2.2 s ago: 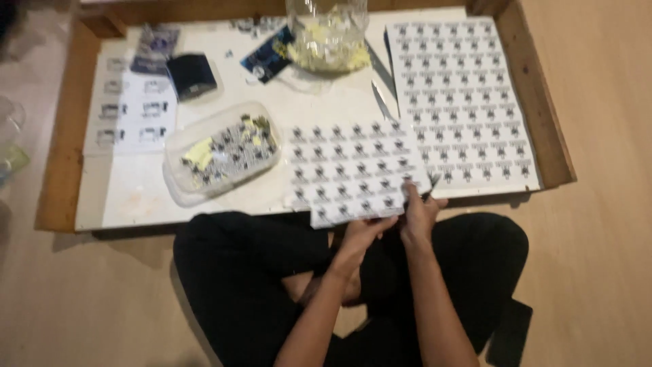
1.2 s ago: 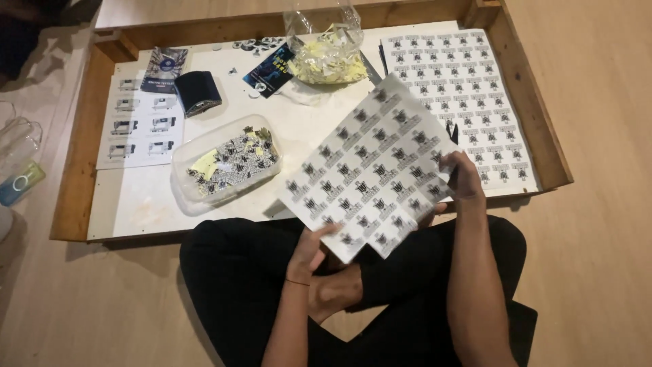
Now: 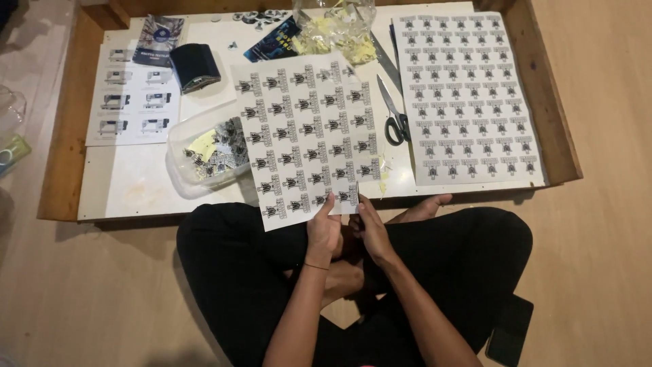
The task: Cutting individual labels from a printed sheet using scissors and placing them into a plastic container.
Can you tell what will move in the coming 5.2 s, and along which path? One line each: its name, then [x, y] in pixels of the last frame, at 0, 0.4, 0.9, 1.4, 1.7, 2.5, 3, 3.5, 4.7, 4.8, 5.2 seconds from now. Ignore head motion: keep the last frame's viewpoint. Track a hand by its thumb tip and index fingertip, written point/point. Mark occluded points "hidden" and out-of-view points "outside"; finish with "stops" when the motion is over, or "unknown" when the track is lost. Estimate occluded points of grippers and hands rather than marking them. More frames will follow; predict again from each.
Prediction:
partly cut printed label sheet: [304, 138] [301, 136] [301, 139] [306, 140] [308, 142] [310, 141] [306, 143] [312, 143] [318, 148] stops
small black thread snips: [358, 202] [357, 187] [356, 188] [358, 188] [358, 186] [359, 181] [378, 181] [360, 174] [364, 167] stops
small square printed label: [369, 169] [367, 168] [365, 168] [368, 172] [369, 171] [368, 171] [387, 164] [407, 157] stops
left hand: [331, 192]/[323, 179] [332, 193]/[329, 182] [329, 193]/[339, 193] [332, 193]/[340, 192] [335, 193]/[335, 188] [337, 195]/[331, 188] [335, 190]/[329, 185] [340, 191]/[331, 186] [346, 199]/[341, 194] stops
right hand: [363, 203]/[353, 193] [362, 192]/[355, 182] [359, 193]/[354, 184] [361, 189]/[356, 180] [362, 186]/[353, 179] [362, 185]/[351, 184] [383, 184]/[369, 178] [365, 180]/[351, 172] [368, 175]/[355, 171] [368, 175]/[355, 169] [371, 173]/[354, 176]

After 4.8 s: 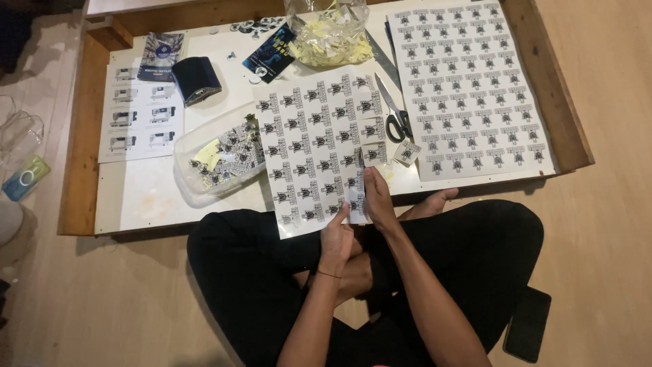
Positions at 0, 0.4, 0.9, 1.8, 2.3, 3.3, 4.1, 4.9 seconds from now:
partly cut printed label sheet: [317, 150] [318, 151] [318, 154] [321, 156] [319, 159] [325, 162] stops
small black thread snips: [365, 166] [365, 165] [366, 168] [368, 151] [366, 151] [375, 147] [375, 150] [380, 157]
left hand: [348, 199]/[342, 196] [348, 203]/[343, 199] [346, 201]/[347, 200] [350, 202]/[349, 199] [353, 209]/[347, 202] [355, 211]/[355, 208] [354, 208]/[355, 204] [352, 206]/[355, 204]
right hand: [370, 174]/[357, 170] [371, 172]/[355, 176] [369, 169]/[363, 186] [373, 157]/[361, 151] [371, 159]/[359, 153] [377, 154]/[365, 166] [373, 151]/[362, 160] [379, 157]/[372, 165]

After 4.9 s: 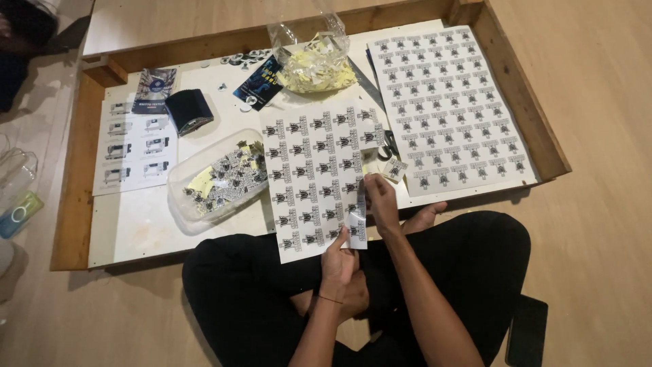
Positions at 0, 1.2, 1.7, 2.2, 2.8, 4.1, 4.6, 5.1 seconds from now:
small black thread snips: [367, 175] [377, 161] [379, 160] [367, 170] [365, 162] [367, 153] [368, 153] [370, 149]
right hand: [365, 176]/[360, 183] [367, 166]/[367, 170] [367, 159]/[369, 162] [369, 173]/[360, 168] [369, 167]/[357, 163] [370, 162]/[359, 158] [370, 161]/[361, 163] [374, 151]/[363, 150]

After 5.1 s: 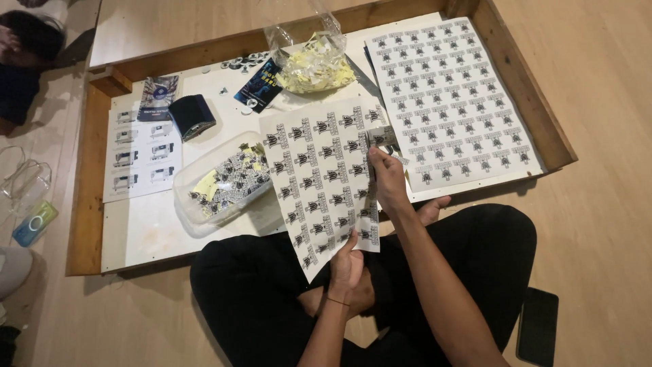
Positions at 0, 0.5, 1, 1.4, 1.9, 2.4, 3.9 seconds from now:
small black thread snips: [369, 147] [370, 146] [371, 149] [374, 165] [371, 140] [371, 137] [385, 117]
right hand: [373, 148]/[362, 149] [373, 150]/[372, 170] [373, 152]/[370, 175] [376, 155]/[361, 166] [372, 145]/[367, 141] [374, 143]/[363, 141] [387, 120]/[381, 150]

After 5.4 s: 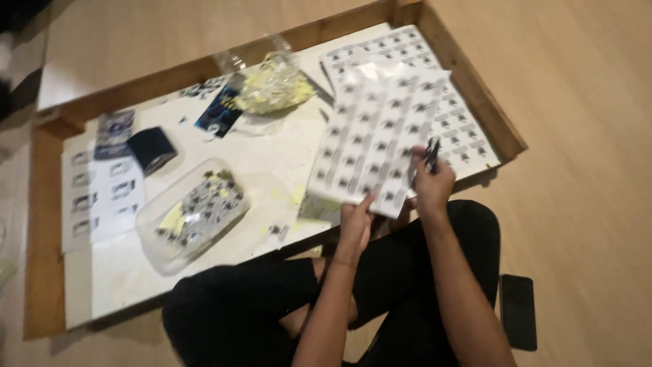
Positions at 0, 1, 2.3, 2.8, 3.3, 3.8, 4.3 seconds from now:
partly cut printed label sheet: [377, 141] [397, 145] [417, 128] stops
small black thread snips: [432, 156] [446, 156] [337, 202] [348, 190] [331, 196] [323, 197] [314, 206]
small square printed label: hidden hidden hidden [320, 204] [306, 207] [298, 193] [294, 193]
left hand: [378, 192]/[367, 184] [358, 194]/[359, 181] [328, 213]/[311, 201] [314, 207]/[306, 204] [303, 202]/[293, 193] [299, 198]/[299, 196] [296, 197]/[301, 201]
right hand: [413, 156]/[414, 159] [436, 155]/[436, 144] [337, 211]/[330, 190] [333, 191]/[338, 193] [313, 203]/[317, 202] [327, 183]/[315, 199] [318, 201]/[308, 198]

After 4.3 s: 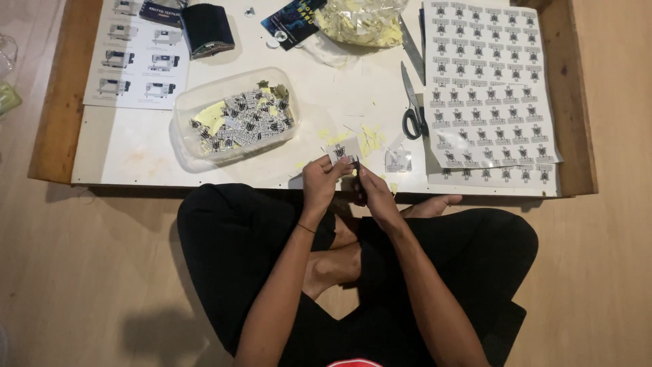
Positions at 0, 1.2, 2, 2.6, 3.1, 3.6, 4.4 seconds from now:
small black thread snips: [358, 172] [357, 168] [356, 169] [361, 163] [364, 165] [379, 169] [355, 167]
small square printed label: [344, 152] [347, 156] [346, 158] [351, 161] [353, 163] [353, 164] [344, 158]
left hand: [345, 158]/[347, 162] [350, 161]/[348, 174] [348, 161]/[340, 162] [356, 167]/[354, 170] [357, 169]/[355, 176] [352, 168]/[346, 160] [349, 163]/[346, 160]
right hand: [365, 170]/[353, 161] [361, 171]/[351, 167] [362, 174]/[355, 167] [367, 168]/[356, 172] [368, 171]/[355, 181] [362, 174]/[362, 174] [359, 172]/[349, 187]

